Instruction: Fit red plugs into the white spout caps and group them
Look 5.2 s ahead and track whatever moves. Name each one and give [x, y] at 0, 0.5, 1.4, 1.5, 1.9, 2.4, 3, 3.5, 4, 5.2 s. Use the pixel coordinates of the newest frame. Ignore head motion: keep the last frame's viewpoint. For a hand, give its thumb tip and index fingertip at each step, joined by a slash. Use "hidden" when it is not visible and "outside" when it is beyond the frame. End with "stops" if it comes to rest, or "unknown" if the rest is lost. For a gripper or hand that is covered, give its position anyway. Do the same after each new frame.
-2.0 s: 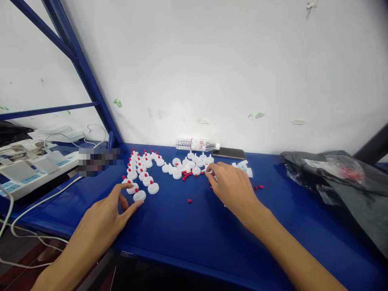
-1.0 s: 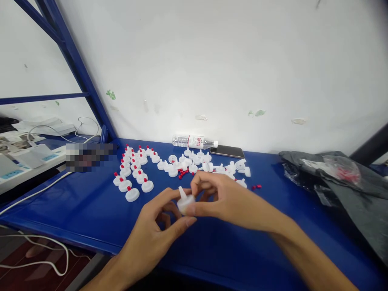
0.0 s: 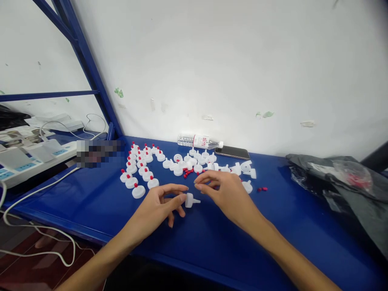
white spout cap: [190, 200] [187, 200] [184, 196] [185, 195] [183, 206] [172, 210] [134, 192] stops
white spout cap: hidden hidden hidden hidden hidden hidden [231, 199] [207, 203] [186, 200] [185, 195]
small red plug: hidden hidden [188, 185] [188, 185] [185, 199] [174, 202] hidden hidden [133, 185] [133, 185]
left hand: [189, 194]/[188, 189] [192, 204]/[191, 190] [191, 196]/[187, 191] [190, 195]/[187, 192] [191, 208]/[191, 188] [174, 202]/[176, 207] [133, 184]/[134, 185] [164, 198]/[159, 179] [189, 206]/[190, 197] [189, 200]/[191, 189]
right hand: [196, 187]/[193, 188] [195, 192]/[190, 194] [192, 185]/[185, 186] [191, 186]/[185, 187] [187, 202]/[179, 188] [186, 207]/[182, 185] [216, 168]/[226, 180] [201, 193]/[211, 203] [208, 179]/[207, 182] [194, 185]/[189, 187]

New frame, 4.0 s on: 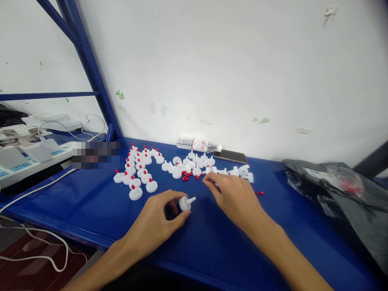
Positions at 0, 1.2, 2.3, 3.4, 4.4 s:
white spout cap: [186, 203] [184, 198] [187, 204] [157, 177] [157, 177]
small red plug: hidden [191, 190] [188, 196] [156, 171] [156, 171]
left hand: [188, 209]/[189, 200] [188, 203]/[190, 192] [184, 203]/[185, 192] [181, 207]/[181, 195] [187, 208]/[191, 183]
right hand: [207, 182]/[206, 185] [193, 188]/[188, 190] [189, 200]/[181, 196] [214, 176]/[207, 166] [186, 197]/[183, 179]

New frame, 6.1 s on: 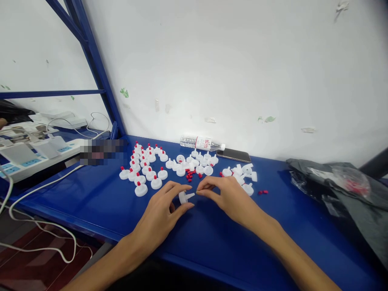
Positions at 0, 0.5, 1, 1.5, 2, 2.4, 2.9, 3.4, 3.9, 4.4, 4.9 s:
white spout cap: [184, 197] [183, 196] [183, 196] [187, 205] [166, 183] stops
white spout cap: [208, 171] [208, 171] [208, 171] [208, 171] [208, 171] [208, 171] [210, 173] [189, 195] [190, 198] [189, 197] [191, 204]
small red plug: [197, 192] [192, 190] [189, 191] [190, 197] [166, 177] stops
left hand: [191, 203]/[193, 189] [191, 202]/[193, 186] [191, 202]/[192, 187] [191, 207]/[191, 185] [187, 207]/[188, 197] [187, 207]/[189, 196] [188, 206]/[191, 194] [188, 203]/[194, 190] [191, 205]/[192, 194] [189, 204]/[194, 191] [186, 206]/[196, 202]
right hand: [200, 191]/[197, 195] [195, 190]/[191, 191] [192, 193]/[188, 194] [190, 204]/[183, 199] [209, 176]/[203, 173] [215, 178]/[205, 167] [212, 177]/[207, 169] [195, 188]/[187, 180] [214, 181]/[212, 185] [206, 183]/[198, 182] [204, 186]/[196, 184]

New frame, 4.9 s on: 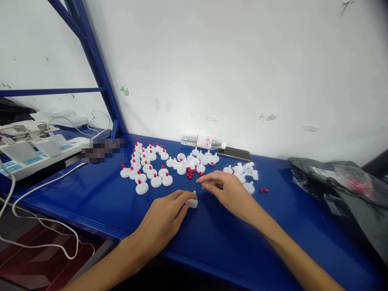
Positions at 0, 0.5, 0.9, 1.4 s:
left hand: [187, 204]/[197, 200] [188, 208]/[193, 209] [192, 209]/[199, 205] [197, 223]/[208, 214]
right hand: [205, 184]/[197, 182] [193, 194]/[190, 191] [196, 193]/[191, 194] [202, 175]/[197, 174]

